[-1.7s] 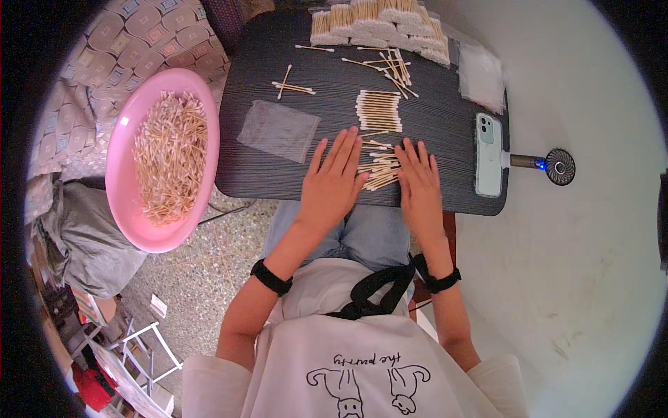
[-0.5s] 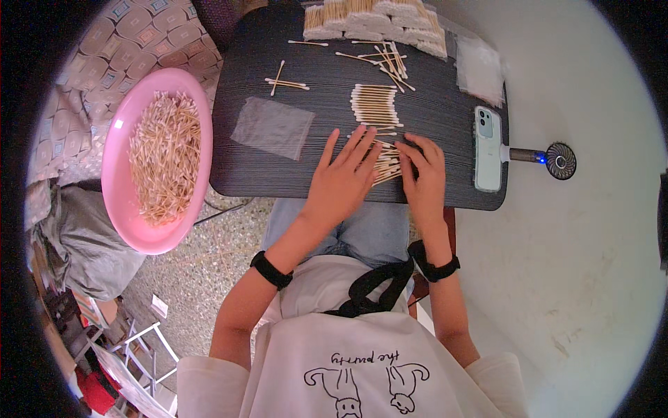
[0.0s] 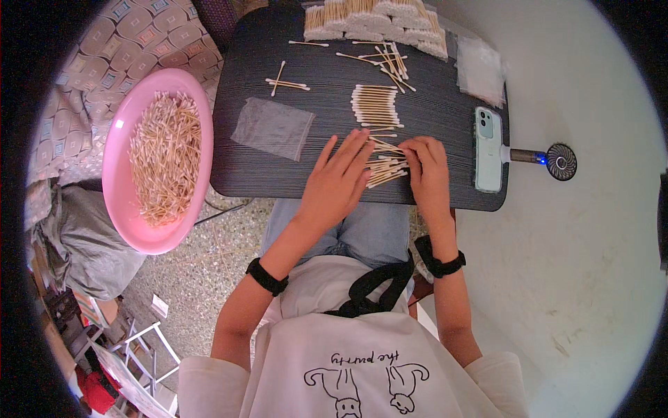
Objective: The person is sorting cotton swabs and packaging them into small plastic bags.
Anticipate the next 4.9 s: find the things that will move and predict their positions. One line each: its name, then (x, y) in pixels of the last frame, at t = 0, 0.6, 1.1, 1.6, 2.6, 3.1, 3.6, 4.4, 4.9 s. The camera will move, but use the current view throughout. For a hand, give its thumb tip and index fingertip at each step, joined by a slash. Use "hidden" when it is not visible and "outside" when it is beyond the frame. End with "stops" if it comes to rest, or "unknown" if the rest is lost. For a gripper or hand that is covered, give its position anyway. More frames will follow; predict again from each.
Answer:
left hand: (365, 173)/(371, 142) (367, 171)/(368, 137) (367, 171)/(370, 138) (367, 171)/(367, 133) (372, 183)/(362, 142) (367, 203)/(365, 162) (370, 196)/(365, 155) (369, 211)/(375, 172) (377, 209)/(377, 169)
right hand: (405, 153)/(405, 145) (408, 148)/(407, 140) (419, 147)/(418, 140) (409, 145)/(404, 133) (408, 163)/(406, 150) (387, 186)/(391, 155) (397, 175)/(401, 154) (384, 194)/(388, 163) (398, 189)/(402, 162)

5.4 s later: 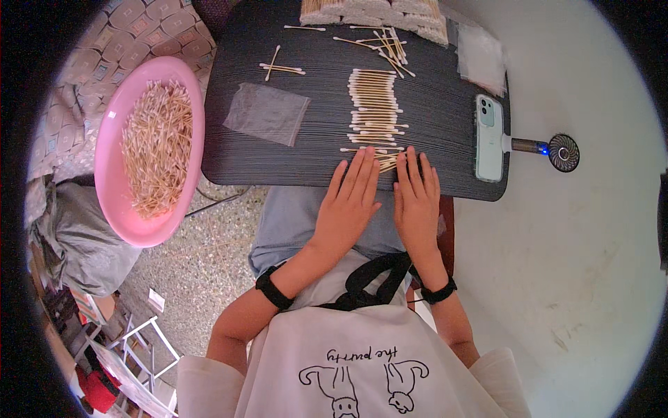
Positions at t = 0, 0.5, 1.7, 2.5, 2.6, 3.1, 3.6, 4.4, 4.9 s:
bunch of cotton swabs: (380, 146) (381, 149) (376, 149) (376, 149) (376, 150) (379, 148) (372, 140) stops
left hand: (374, 207)/(375, 161) (370, 199)/(367, 155) (355, 186)/(354, 150) (353, 186)/(351, 147) (353, 188)/(345, 146) (369, 174)/(357, 118) (349, 166)/(338, 115) (357, 108)/(343, 72) (350, 78)/(340, 56)
right hand: (397, 185)/(400, 154) (406, 176)/(410, 148) (405, 156)/(405, 148) (409, 155)/(407, 145) (416, 156)/(414, 140) (388, 173)/(402, 134) (389, 168)/(397, 130) (390, 123)/(401, 91) (390, 99)/(396, 71)

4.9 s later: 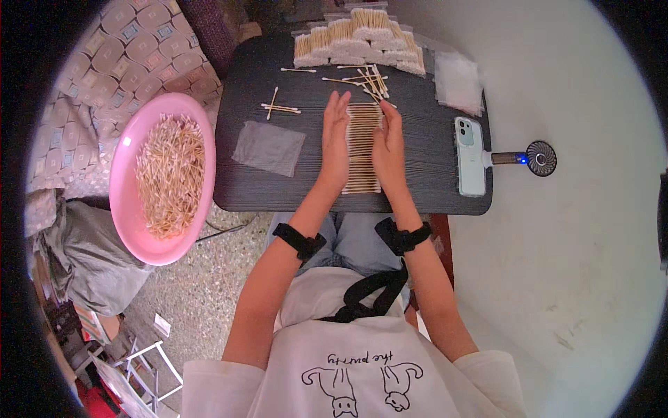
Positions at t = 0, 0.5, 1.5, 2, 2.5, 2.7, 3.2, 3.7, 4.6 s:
bunch of cotton swabs: (361, 166) (363, 165) (365, 162) (366, 176) (363, 178) (364, 177) (364, 171) (363, 171) (354, 212)
left hand: (343, 113)/(334, 93) (337, 99)/(331, 80) (356, 176)/(361, 142) (356, 187)/(362, 152) (351, 190)/(362, 160) (349, 188)/(363, 162) (348, 179)/(358, 159) (348, 178)/(352, 166) (335, 218)/(343, 205)
right hand: (380, 130)/(384, 104) (384, 123)/(389, 98) (360, 174)/(372, 143) (361, 188)/(372, 151) (361, 191)/(367, 155) (367, 191)/(366, 158) (370, 177)/(368, 165) (369, 178)/(370, 170) (356, 220)/(360, 208)

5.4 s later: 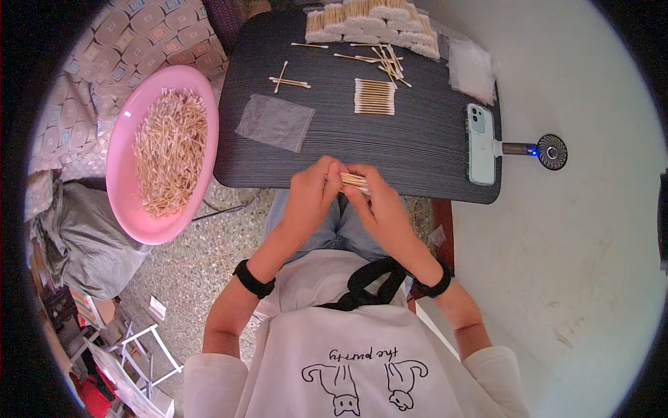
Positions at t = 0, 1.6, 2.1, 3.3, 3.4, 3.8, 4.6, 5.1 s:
bunch of cotton swabs: (354, 181) (355, 171) (356, 174) (346, 165) (343, 163) (339, 161) (336, 154) (345, 165)
small clear plastic bag: (274, 122) (278, 121) (301, 133) (298, 137) (297, 137) (303, 132) (312, 132) (328, 161)
left hand: (342, 168)/(340, 173) (301, 145)/(296, 144) (320, 165)/(313, 159) (320, 157)/(318, 157) (318, 156)/(316, 154) (324, 164)/(321, 161) (338, 186)/(335, 175) (335, 177)/(338, 153)
right hand: (342, 189)/(346, 174) (359, 180)/(367, 183) (358, 183)/(367, 187) (349, 173)/(360, 177) (346, 171)/(357, 175) (341, 167)/(348, 173) (344, 164)/(338, 172) (346, 171)/(350, 155)

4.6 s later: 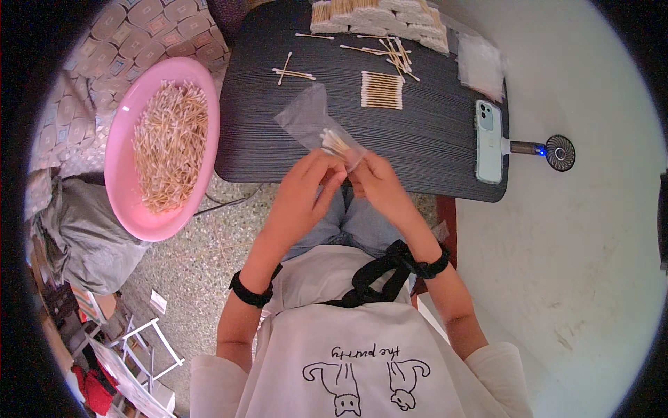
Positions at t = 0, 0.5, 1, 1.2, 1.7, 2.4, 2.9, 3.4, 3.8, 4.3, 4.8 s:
bunch of cotton swabs: (340, 147) (351, 160) (340, 178) (343, 177) (341, 192) (336, 186) (345, 197) (349, 198) (345, 196) (334, 190) (341, 202)
small clear plastic bag: (316, 125) (333, 156) (337, 175) (337, 174) (332, 180) (335, 174) (347, 183) (354, 184) (348, 180) (343, 179) (354, 194)
left hand: (343, 182)/(340, 170) (340, 172)/(343, 147) (337, 167)/(335, 158) (338, 165)/(338, 155) (340, 166)/(331, 146) (329, 158)/(332, 157) (341, 173)/(341, 168) (337, 184)/(339, 179) (334, 178)/(333, 174) (330, 168)/(330, 158) (344, 178)/(340, 163)
right hand: (349, 158)/(342, 167) (351, 166)/(356, 149) (351, 166)/(354, 150) (359, 163)/(352, 142) (360, 171)/(352, 170) (356, 185)/(349, 173) (359, 179)/(349, 172) (370, 181)/(358, 179) (369, 184)/(356, 177) (369, 187)/(358, 176) (354, 195)/(350, 187)

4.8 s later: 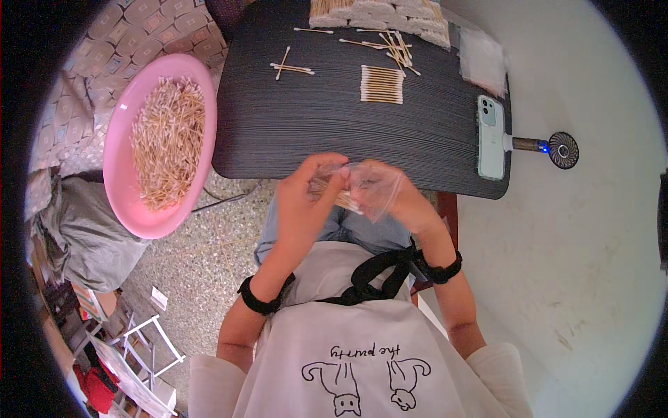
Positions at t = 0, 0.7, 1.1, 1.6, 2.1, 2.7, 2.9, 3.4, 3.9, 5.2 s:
bunch of cotton swabs: (340, 199) (342, 186) (340, 183) (344, 184) (351, 194) (353, 187) (358, 187) (349, 184) (336, 180) (339, 173)
small clear plastic bag: (353, 190) (351, 171) (346, 168) (353, 172) (359, 177) (359, 168) (363, 168) (357, 167) (348, 164) (350, 159)
left hand: (343, 174)/(339, 159) (330, 168)/(334, 165) (333, 160)/(335, 155) (340, 166)/(336, 156) (342, 173)/(348, 181) (346, 175)/(348, 173) (353, 173)/(359, 174) (335, 172)/(336, 172) (326, 158)/(324, 147) (323, 162)/(323, 157)
right hand: (353, 191)/(349, 183) (376, 175)/(351, 170) (365, 176)/(348, 165) (357, 181)/(357, 169) (369, 173)/(363, 171) (377, 166)/(363, 172) (379, 164)/(362, 164) (382, 159)/(368, 157) (360, 168)/(353, 165) (361, 156)/(361, 157)

